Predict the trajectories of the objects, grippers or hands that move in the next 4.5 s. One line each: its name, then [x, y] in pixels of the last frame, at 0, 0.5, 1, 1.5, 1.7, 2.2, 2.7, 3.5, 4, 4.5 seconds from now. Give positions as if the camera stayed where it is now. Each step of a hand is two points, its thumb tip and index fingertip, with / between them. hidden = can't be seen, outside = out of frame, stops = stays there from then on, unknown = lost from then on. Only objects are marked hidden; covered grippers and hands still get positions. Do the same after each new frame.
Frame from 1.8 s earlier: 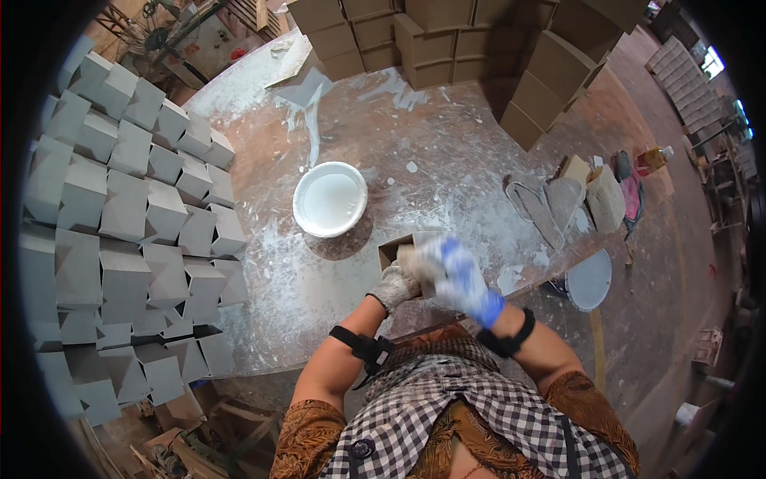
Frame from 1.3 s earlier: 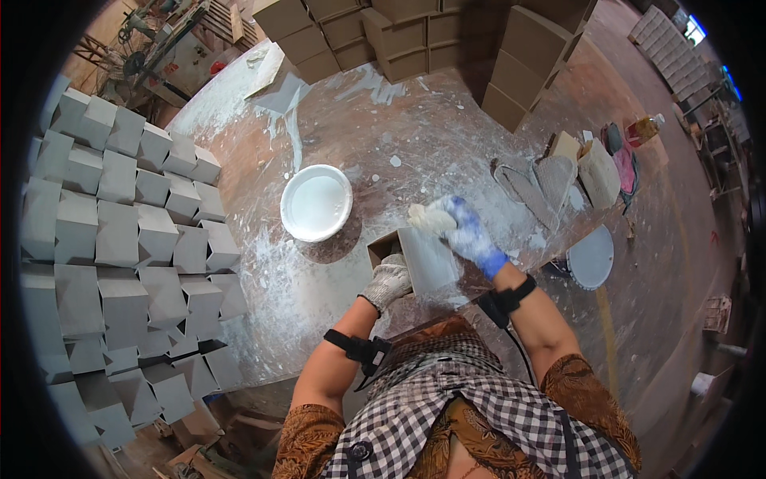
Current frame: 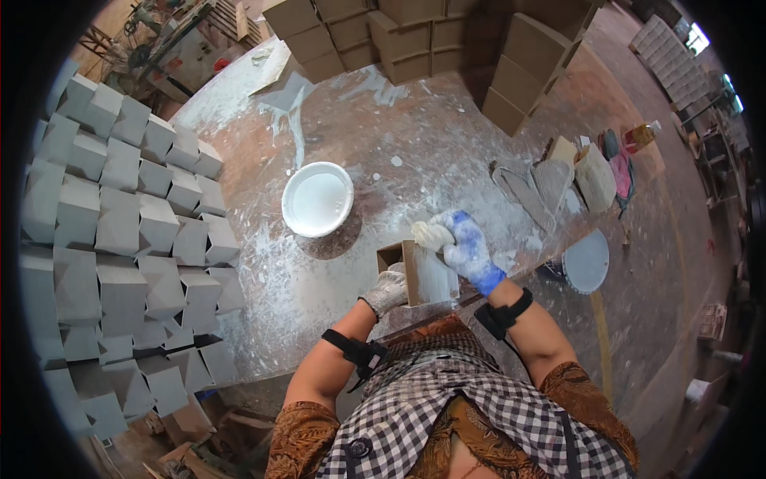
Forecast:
white-coated open box: [419, 272] [425, 272] [420, 269] [414, 264] [422, 262] [424, 259] [412, 264] [417, 269] [412, 271] [384, 262]
small whitish wiping pad: [431, 235] [450, 241] [437, 251] [426, 263] [445, 298] [456, 314] [436, 260] [465, 303] [449, 321] [478, 176]
left hand: [420, 279]/[421, 273] [429, 293]/[421, 281] [430, 288]/[425, 279] [438, 289]/[435, 276] [439, 285]/[427, 279] [444, 277]/[436, 260] [444, 288]/[441, 274] [424, 289]/[420, 276] [421, 287]/[421, 275] [376, 284]/[380, 276]
right hand: [439, 244]/[434, 232] [448, 254]/[455, 238] [440, 269]/[439, 254] [434, 274]/[426, 264] [456, 298]/[450, 289] [468, 321]/[466, 311] [444, 282]/[436, 263] [467, 310]/[465, 299] [456, 324]/[443, 317] [478, 188]/[478, 168]

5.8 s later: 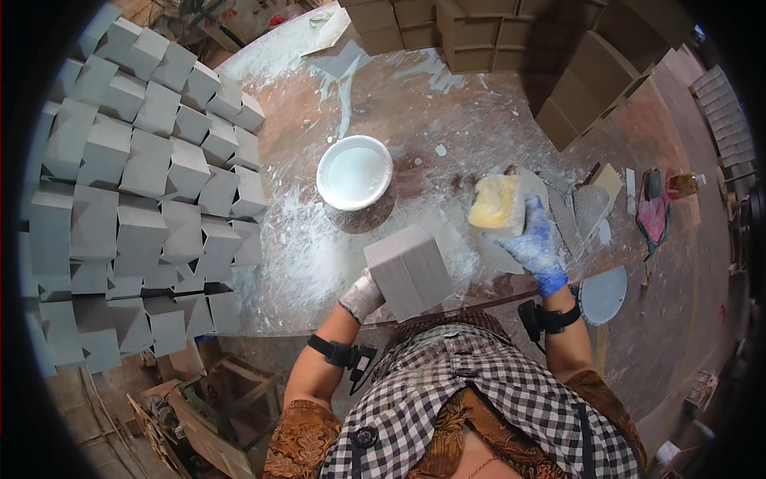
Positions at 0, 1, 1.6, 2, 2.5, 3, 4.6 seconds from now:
white-coated open box: [408, 271] [432, 255] [438, 264] [434, 244] [441, 248] [435, 254] [440, 232]
large yellow and white sponge: [498, 204] [417, 217] [438, 243] [452, 308] [453, 320] [435, 211] [437, 292]
left hand: [393, 262]/[404, 253] [429, 272]/[431, 262] [435, 241]/[444, 245] [435, 270]/[436, 257] [442, 272]/[445, 256] [437, 273]/[437, 260] [443, 252]/[444, 243]
right hand: [485, 227]/[496, 193] [435, 230]/[429, 213] [439, 246]/[441, 223] [476, 279]/[459, 278] [453, 326]/[450, 299] [446, 218]/[440, 193] [449, 278]/[442, 269]

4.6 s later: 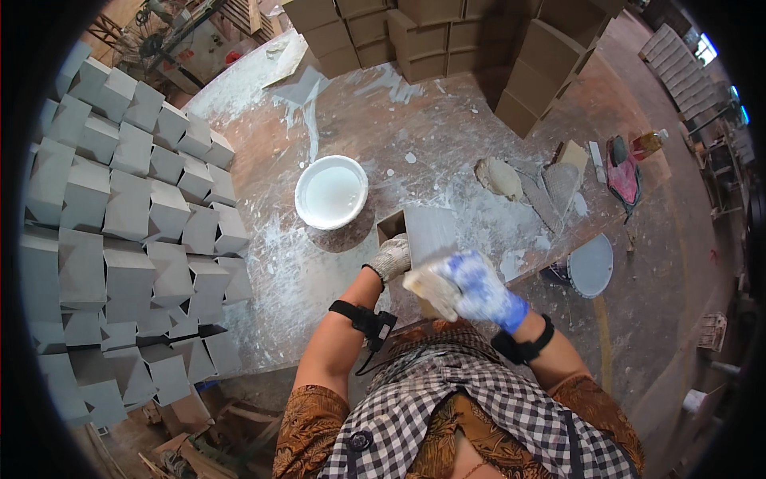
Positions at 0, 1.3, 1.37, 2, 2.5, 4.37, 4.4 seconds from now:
white-coated open box: [421, 236] [427, 234] [428, 235] [433, 232] [433, 230] [438, 249] [441, 253]
large yellow and white sponge: [433, 289] [454, 178] [432, 175] [452, 179] [479, 210] [510, 289] [518, 277]
left hand: [428, 255]/[428, 247] [423, 240]/[427, 237] [424, 239]/[429, 236] [433, 240]/[433, 238] [439, 246]/[440, 238] [427, 272]/[432, 265] [425, 269]/[429, 265]
right hand: [442, 273]/[433, 266] [459, 187]/[452, 166] [447, 183]/[439, 163] [453, 194]/[453, 171] [478, 222]/[483, 193] [507, 293]/[510, 269] [513, 283]/[519, 259]

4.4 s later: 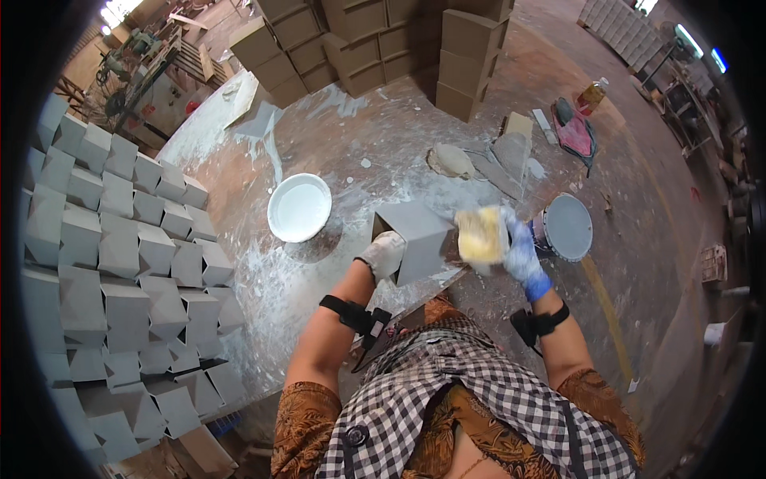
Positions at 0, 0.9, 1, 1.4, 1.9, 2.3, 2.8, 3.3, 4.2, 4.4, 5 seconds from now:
white-coated open box: [412, 239] [409, 222] [406, 217] [401, 215] [412, 199] [379, 170] [301, 175] hidden hidden hidden hidden
large yellow and white sponge: [481, 235] [463, 274] [475, 246] [457, 229] [426, 169] [438, 254] [397, 183] [441, 200] stops
left hand: [400, 258]/[404, 254] [406, 210]/[414, 209] [400, 211]/[409, 210] [424, 234]/[418, 231] [405, 169]/[412, 167] [343, 145]/[371, 145] [256, 182]/[281, 182] unknown
right hand: [478, 242]/[478, 218] [467, 278]/[465, 256] [473, 258]/[478, 231] [457, 246]/[464, 219] [432, 179]/[425, 153] [441, 256]/[428, 244] [405, 191]/[385, 166] [435, 187]/[428, 172] [429, 194]/[425, 177] [433, 194]/[430, 177] [448, 199]/[445, 182]

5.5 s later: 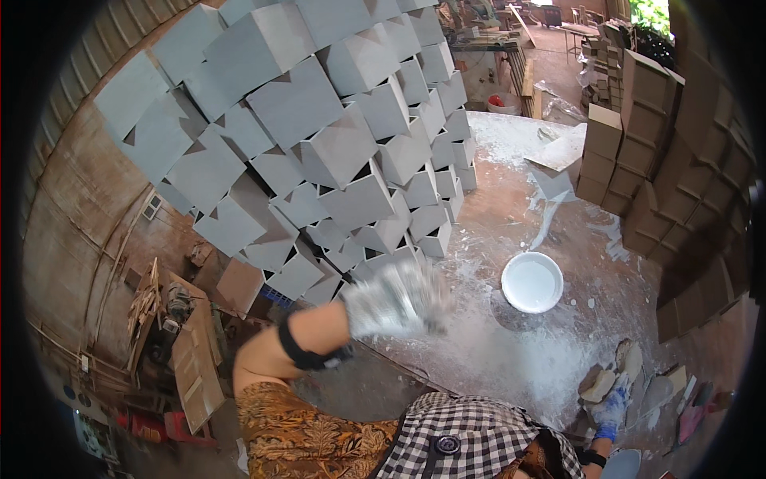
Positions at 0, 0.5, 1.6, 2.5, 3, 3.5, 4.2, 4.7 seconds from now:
small whitish wiping pad: [628, 358] [628, 358] [628, 358] [616, 356] [628, 411] [624, 401] [542, 351] [524, 334]
large yellow and white sponge: [597, 384] [595, 386] [688, 398] [685, 404] stops
brown open box: hidden hidden hidden hidden hidden [741, 295] [501, 346] [497, 339]
left hand: [435, 317]/[427, 303] [451, 374]/[446, 369] [469, 369]/[469, 366] unknown
right hand: [588, 404]/[624, 374] [589, 408]/[619, 379] [674, 405]/[691, 407] [610, 365]/[626, 353] [627, 418]/[635, 406] [630, 409]/[626, 392] [544, 352]/[544, 342] [523, 321]/[526, 317]

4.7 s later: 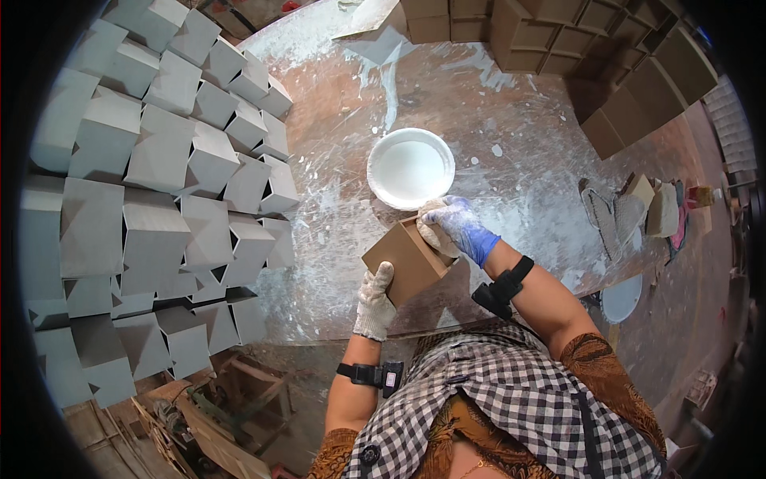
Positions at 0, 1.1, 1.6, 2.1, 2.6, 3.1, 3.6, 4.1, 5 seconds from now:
small whitish wiping pad: [436, 230] [411, 259] [410, 241] [432, 269] [412, 277] [436, 251] [441, 262] [445, 232] [478, 226]
brown open box: [408, 260] [393, 268] [397, 272] [397, 269] [393, 267] [400, 264] [404, 262] [412, 258] [410, 259]
left hand: [385, 265]/[393, 254] [369, 274]/[384, 262] [372, 272]/[383, 261] [364, 274]/[375, 266] [367, 270]/[376, 264] [366, 264]/[375, 259] [377, 259]/[382, 256] [386, 255]/[393, 248] [376, 264]/[384, 260]
right hand: [426, 218]/[427, 209] [420, 273]/[400, 251] [410, 244]/[402, 220] [440, 282]/[426, 279] [421, 288]/[401, 276] [442, 253]/[433, 247] [439, 266]/[437, 258] [463, 237]/[452, 236] [474, 216]/[469, 208]

